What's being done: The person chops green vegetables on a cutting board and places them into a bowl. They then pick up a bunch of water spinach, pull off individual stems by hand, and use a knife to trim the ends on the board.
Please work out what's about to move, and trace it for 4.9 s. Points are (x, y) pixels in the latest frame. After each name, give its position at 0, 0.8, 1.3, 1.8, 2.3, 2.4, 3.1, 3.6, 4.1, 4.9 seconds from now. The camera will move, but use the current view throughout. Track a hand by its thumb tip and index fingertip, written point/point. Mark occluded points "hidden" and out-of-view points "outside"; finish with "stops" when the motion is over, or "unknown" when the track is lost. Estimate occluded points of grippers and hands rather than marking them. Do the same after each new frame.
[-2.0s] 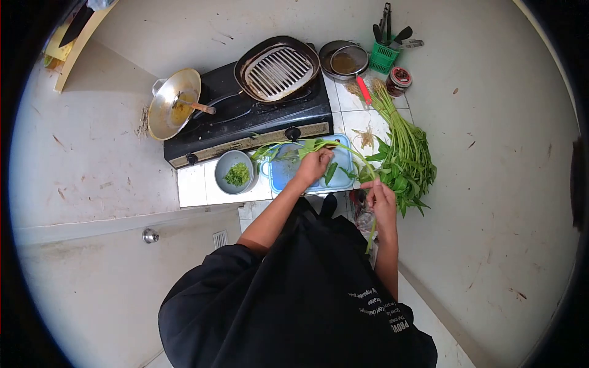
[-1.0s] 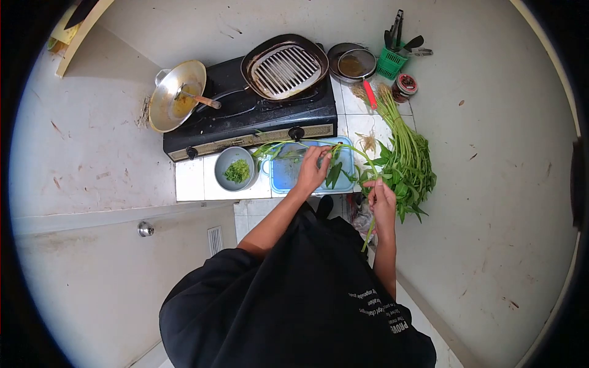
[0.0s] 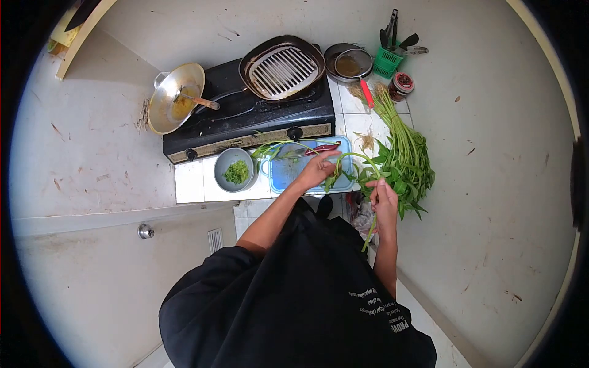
thick long water spinach stem: (379, 167) (387, 171) (392, 160) (387, 160) (388, 157) (388, 158) (389, 159) (391, 160) (396, 166) (401, 159)
left hand: (337, 165)/(342, 156) (334, 167)/(334, 167) (319, 154)/(317, 153) (326, 150)/(328, 142) (338, 155)/(338, 143) (340, 156)/(340, 148) (334, 157)/(335, 160) (337, 163)/(339, 168) (337, 166)/(341, 165) (331, 158)/(333, 154)

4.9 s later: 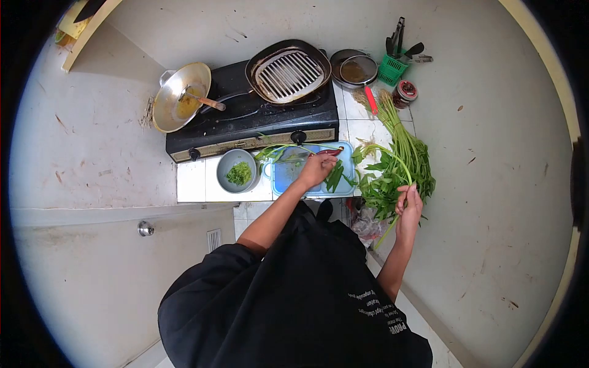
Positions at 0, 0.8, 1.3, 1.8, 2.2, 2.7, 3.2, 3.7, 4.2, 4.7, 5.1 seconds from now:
thick long water spinach stem: (403, 166) (396, 167) (403, 170) (407, 176) (406, 172) (403, 177) (394, 181) (366, 190) (386, 175) (392, 173) (393, 166)
left hand: (333, 163)/(336, 159) (345, 165)/(347, 161) (349, 183)/(351, 181) (343, 178)/(349, 176) (349, 175)/(351, 175) (341, 175)/(343, 172) (339, 173)/(341, 174) (323, 159)/(328, 159) (332, 158)/(332, 160) (334, 155)/(340, 147) (339, 169)/(348, 165)
right hand: (415, 183)/(400, 188) (409, 183)/(396, 189) (416, 185)/(402, 189) (420, 190)/(406, 193) (417, 188)/(403, 191) (416, 187)/(402, 190) (408, 185)/(395, 190) (377, 194)/(372, 207) (400, 187)/(387, 196) (405, 188)/(391, 195) (405, 182)/(390, 189)

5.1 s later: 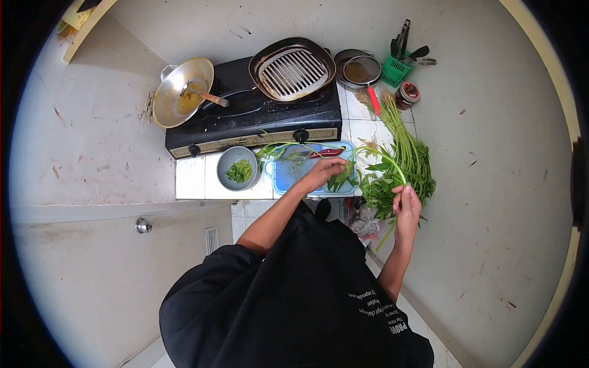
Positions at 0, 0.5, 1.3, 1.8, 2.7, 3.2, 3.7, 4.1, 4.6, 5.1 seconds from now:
thick long water spinach stem: (397, 167) (395, 166) (401, 168) (378, 170) (328, 164) (291, 154) (295, 155) stops
thin leafy water spinach stem: (287, 144) (287, 144) (287, 144) (287, 144) (271, 150) (236, 155) (277, 144) (327, 155) (350, 166) (351, 166)
left hand: (342, 168)/(351, 165) (344, 161)/(347, 162) (327, 159)/(326, 159) (322, 156)/(322, 154) (277, 147)/(279, 152) (244, 154)/(248, 157) (289, 161)/(290, 161) (331, 178)/(329, 171) (346, 168)/(347, 166) (347, 169)/(345, 171)
right hand: (409, 184)/(394, 190) (406, 182)/(392, 189) (413, 186)/(398, 193) (384, 180)/(375, 180) (333, 168)/(332, 161) (296, 156)/(292, 149) (305, 149)/(303, 143) (331, 163)/(329, 160) (355, 177)/(354, 174) (355, 177)/(354, 174)

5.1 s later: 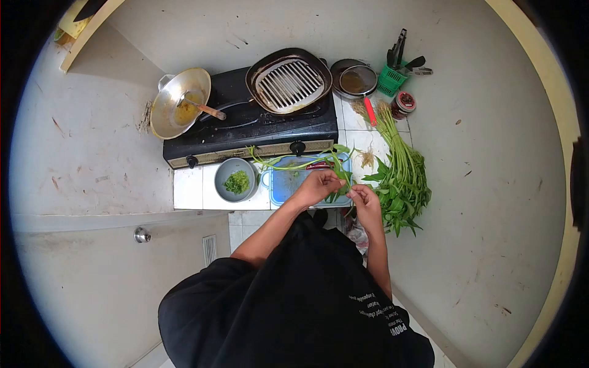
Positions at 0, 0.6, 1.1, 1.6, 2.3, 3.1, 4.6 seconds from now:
thin leafy water spinach stem: (347, 178) (356, 183) (356, 188) (355, 189) (353, 191) (356, 196) (353, 196)
left hand: (343, 182)/(341, 184) (329, 178)/(323, 181) (340, 181)/(338, 169) (344, 177)/(343, 174) (329, 172)/(328, 167) (327, 162)/(327, 161) (340, 169)/(338, 168)
right hand: (351, 190)/(350, 187) (361, 196)/(361, 194) (360, 198)/(361, 198) (358, 202)/(361, 200) (356, 202)/(358, 202) (361, 205)/(362, 204) (361, 205)/(360, 203)

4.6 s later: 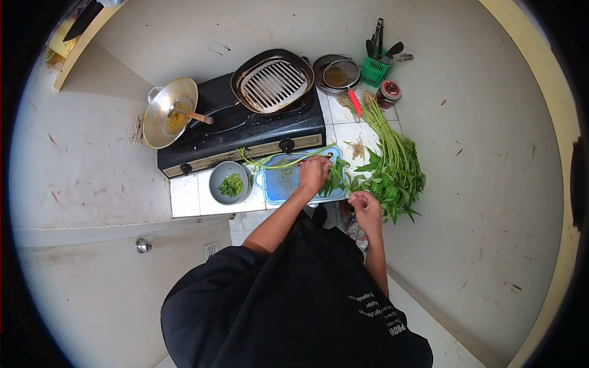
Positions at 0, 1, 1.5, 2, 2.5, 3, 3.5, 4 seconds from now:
left hand: (329, 162)/(327, 161) (334, 172)/(334, 162) (318, 165)/(320, 161) (325, 166)/(325, 163) (323, 160)/(327, 162) (310, 155)/(309, 157) (330, 168)/(328, 156) (292, 155)/(299, 158)
right hand: (353, 194)/(352, 193) (359, 191)/(357, 191) (362, 191)/(360, 190) (364, 189)/(362, 188) (365, 189)/(363, 188) (352, 192)/(350, 193) (362, 186)/(361, 183) (342, 186)/(346, 178)

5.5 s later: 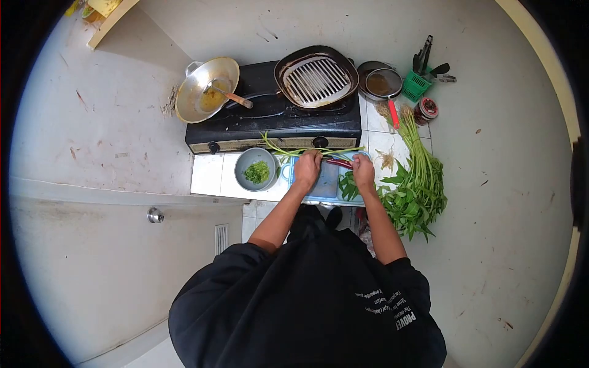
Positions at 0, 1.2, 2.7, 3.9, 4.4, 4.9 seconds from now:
thin leafy water spinach stem: (341, 156) (379, 188) (362, 193) (376, 197) stops
left hand: (320, 154)/(318, 153) (316, 157)/(314, 154) (356, 190)/(356, 186) (353, 178)/(355, 187) (345, 188)/(347, 188) (338, 164)/(335, 164)
right hand: (352, 160)/(355, 155) (400, 204)/(400, 197) (370, 197)/(370, 199) (393, 210)/(388, 213) stops

